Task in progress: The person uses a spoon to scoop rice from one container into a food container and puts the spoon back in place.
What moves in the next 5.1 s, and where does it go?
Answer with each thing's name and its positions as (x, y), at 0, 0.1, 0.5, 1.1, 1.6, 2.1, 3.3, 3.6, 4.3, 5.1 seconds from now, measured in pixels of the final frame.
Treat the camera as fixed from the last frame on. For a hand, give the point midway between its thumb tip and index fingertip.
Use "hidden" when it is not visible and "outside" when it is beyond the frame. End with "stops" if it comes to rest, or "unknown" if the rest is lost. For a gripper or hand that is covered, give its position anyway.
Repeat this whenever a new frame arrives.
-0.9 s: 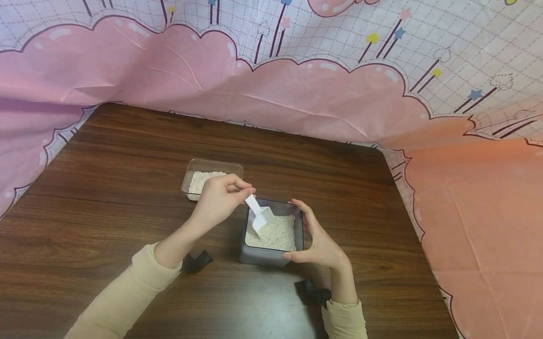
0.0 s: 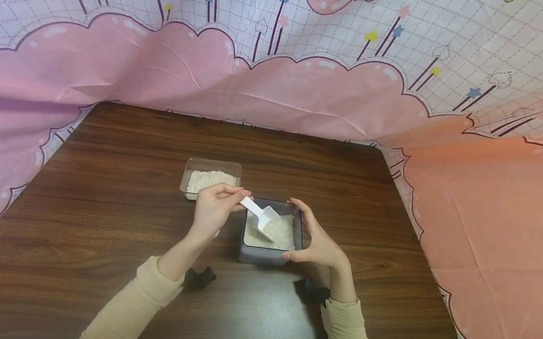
white plastic scoop: (263, 216) (263, 216) (263, 214) (261, 209) (248, 189) (218, 162) (211, 169) (213, 171) (216, 162) (260, 200)
left hand: (250, 193) (249, 192) (242, 191) (234, 186) (218, 169) (189, 152) (191, 155) (200, 153) (194, 142) (251, 178)

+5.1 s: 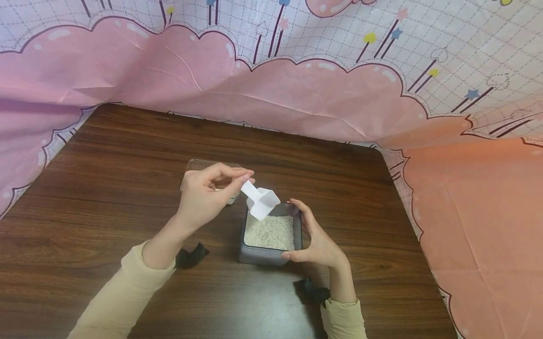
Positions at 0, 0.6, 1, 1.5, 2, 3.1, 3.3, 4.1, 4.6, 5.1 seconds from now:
white plastic scoop: (260, 200) (260, 216) (260, 218) (260, 218) (261, 218) (264, 211) (259, 203) (210, 161) (193, 167) (191, 170)
left hand: (251, 177) (264, 198) (257, 196) (254, 195) (250, 195) (237, 187) (232, 180) (180, 149) (166, 157) (170, 155)

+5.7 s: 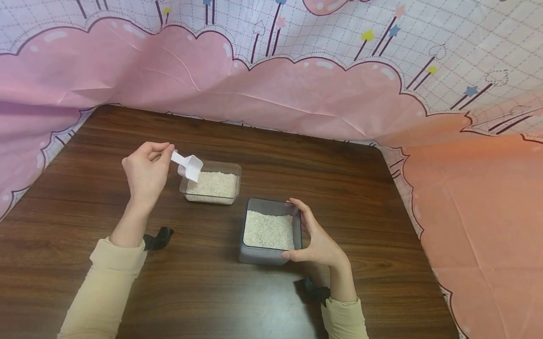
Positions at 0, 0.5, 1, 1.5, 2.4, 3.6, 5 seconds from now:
white plastic scoop: (187, 164) (198, 151) (244, 185) (260, 207) (266, 216) (263, 210) (203, 166)
left hand: (177, 145) (165, 134) (216, 156) (253, 180) (254, 190) (240, 185) (177, 155)

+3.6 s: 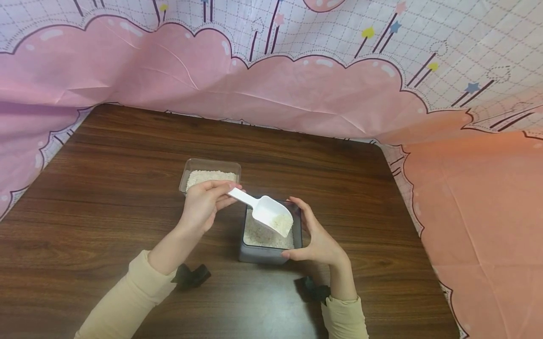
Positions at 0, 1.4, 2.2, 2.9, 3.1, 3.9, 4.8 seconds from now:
white plastic scoop: (263, 209) (202, 165) (198, 170) (204, 162) (207, 158) (257, 200) (264, 220)
left hand: (239, 184) (176, 154) (179, 152) (191, 144) (184, 138) (239, 169) (261, 198)

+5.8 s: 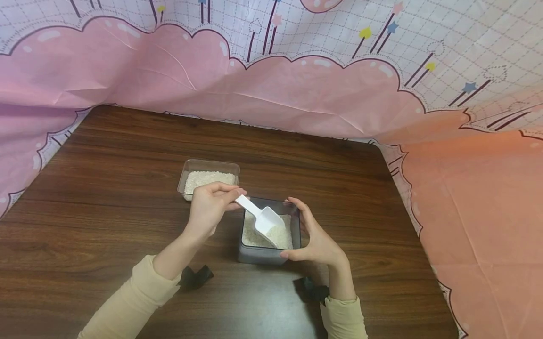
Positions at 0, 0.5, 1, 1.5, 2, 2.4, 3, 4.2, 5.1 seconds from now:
white plastic scoop: (262, 217) (261, 211) (246, 190) (214, 163) (188, 168) (185, 174) (186, 171) (220, 170) (258, 215)
left hand: (246, 190) (238, 185) (219, 169) (183, 151) (159, 159) (160, 162) (171, 155) (187, 145) (261, 199)

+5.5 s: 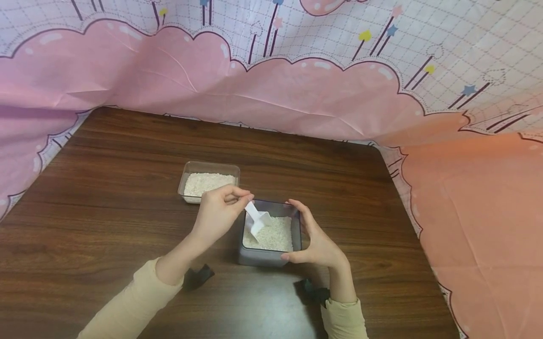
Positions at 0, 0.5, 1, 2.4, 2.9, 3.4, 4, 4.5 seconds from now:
white plastic scoop: (258, 218) (260, 218) (264, 217) (252, 195) (215, 165) (202, 170) (204, 176) (210, 177)
left hand: (256, 198) (254, 192) (250, 189) (226, 171) (185, 150) (176, 160) (182, 162) (199, 157)

